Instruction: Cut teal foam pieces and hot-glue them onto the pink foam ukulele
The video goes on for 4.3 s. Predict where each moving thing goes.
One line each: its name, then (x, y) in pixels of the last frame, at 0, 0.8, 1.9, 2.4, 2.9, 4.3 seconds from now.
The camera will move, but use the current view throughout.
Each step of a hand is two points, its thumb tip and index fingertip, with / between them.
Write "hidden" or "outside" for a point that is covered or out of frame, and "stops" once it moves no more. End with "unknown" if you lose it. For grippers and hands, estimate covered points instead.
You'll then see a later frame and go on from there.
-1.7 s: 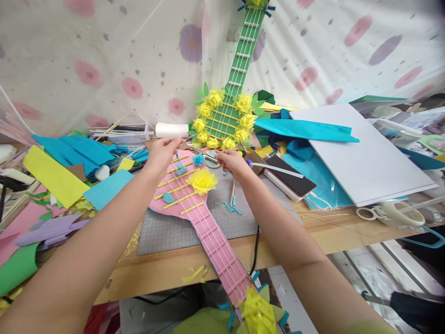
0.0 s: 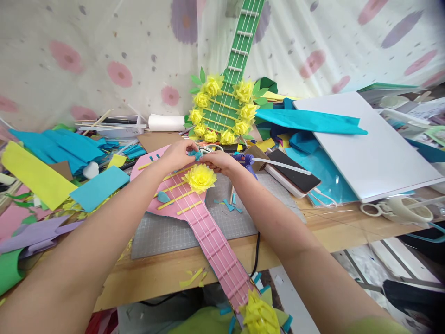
pink foam ukulele: (200, 223) (201, 221) (202, 223) (206, 228) stops
left hand: (193, 158)/(198, 153) (199, 162)/(202, 148) (168, 152)/(168, 139) (158, 167)/(158, 164) (155, 190)/(156, 191) (169, 203)/(163, 190)
right hand: (198, 161)/(206, 161) (200, 159)/(208, 161) (212, 165)/(208, 168) (231, 176)/(227, 179) (230, 178)/(227, 183) (206, 194)/(208, 205)

